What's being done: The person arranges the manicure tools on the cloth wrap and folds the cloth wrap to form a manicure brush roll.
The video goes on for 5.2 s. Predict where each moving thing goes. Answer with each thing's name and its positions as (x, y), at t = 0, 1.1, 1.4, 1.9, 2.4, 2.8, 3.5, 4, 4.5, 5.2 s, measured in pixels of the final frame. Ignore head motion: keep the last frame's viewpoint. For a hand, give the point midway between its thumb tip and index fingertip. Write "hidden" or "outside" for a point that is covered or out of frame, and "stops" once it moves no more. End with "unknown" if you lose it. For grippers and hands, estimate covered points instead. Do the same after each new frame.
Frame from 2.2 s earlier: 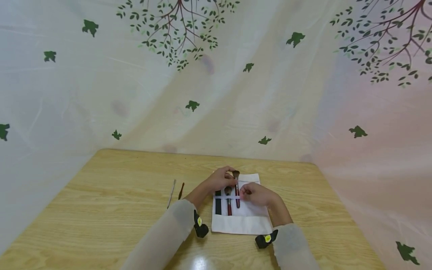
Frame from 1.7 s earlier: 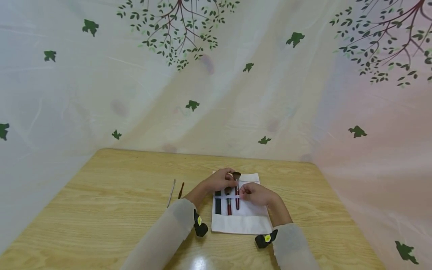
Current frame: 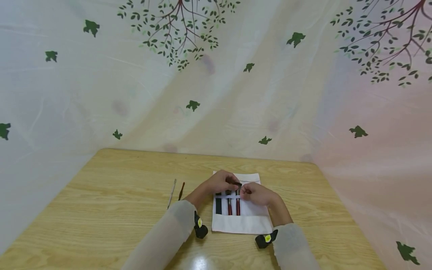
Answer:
left hand: (239, 186) (240, 189) (240, 189) (240, 189) (240, 189) (240, 189) (240, 190) (235, 180) (213, 176) (187, 183)

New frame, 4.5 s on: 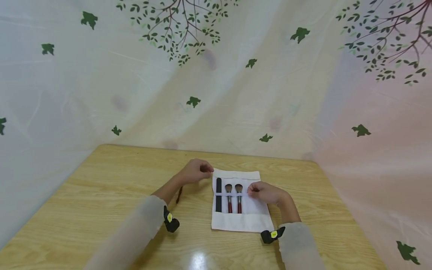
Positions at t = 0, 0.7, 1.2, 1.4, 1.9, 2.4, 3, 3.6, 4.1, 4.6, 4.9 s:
thin red manicure tool: (180, 194) (180, 193) (183, 192) (184, 193) (193, 188) (206, 181) (226, 176) (237, 173) (241, 174) (244, 178) (244, 178)
left hand: (213, 173) (187, 180) (190, 188) (190, 188) (199, 184) (212, 176) (230, 170) (239, 166) (243, 165) (245, 170) (244, 170)

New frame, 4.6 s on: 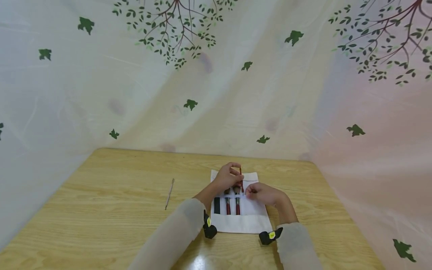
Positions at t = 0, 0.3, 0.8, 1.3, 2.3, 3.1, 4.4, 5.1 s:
thin red manicure tool: (242, 179) (241, 179) (242, 183) (244, 192) (246, 201) stops
left hand: (243, 171) (242, 171) (244, 175) (245, 180) (245, 188) (245, 188) (246, 179) (223, 170)

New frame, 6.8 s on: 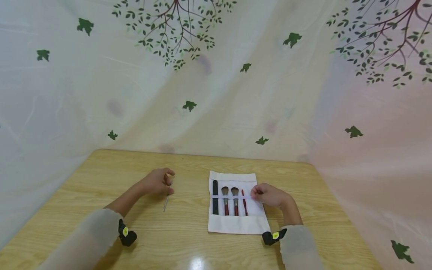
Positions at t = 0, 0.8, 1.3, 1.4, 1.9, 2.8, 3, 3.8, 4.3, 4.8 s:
silver metal cuticle pusher: (167, 195) (168, 195) (172, 193) (174, 193) (177, 189) (210, 179) (217, 177) (239, 175) (245, 176) (248, 180)
left hand: (175, 183) (175, 186) (176, 187) (178, 187) (183, 180) (212, 165) (218, 163) (239, 163) (245, 166) (248, 171)

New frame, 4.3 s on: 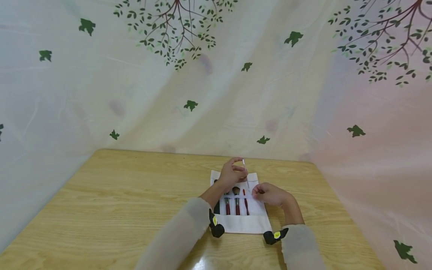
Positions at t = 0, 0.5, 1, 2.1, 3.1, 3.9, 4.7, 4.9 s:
silver metal cuticle pusher: (246, 175) (249, 180) (250, 185) (251, 192) (252, 199) stops
left hand: (246, 166) (250, 171) (251, 175) (251, 180) (251, 184) (251, 187) (241, 176) (235, 174)

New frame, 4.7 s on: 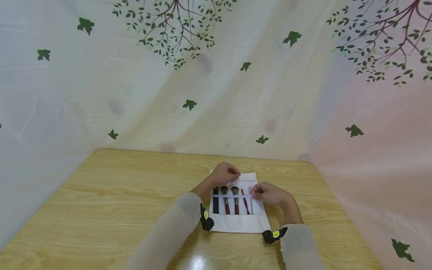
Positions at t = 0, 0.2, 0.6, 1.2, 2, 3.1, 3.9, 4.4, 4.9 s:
white cloth wrap: (238, 203) (238, 203) (238, 203) (237, 203) (229, 203) (225, 201) (220, 200) stops
left hand: (240, 176) (234, 174) (229, 179) (225, 188) (213, 192) (209, 195) (205, 199) (205, 191) (204, 196)
right hand: (254, 197) (253, 196) (254, 197) (251, 193) (240, 197) (222, 215) (225, 212) stops

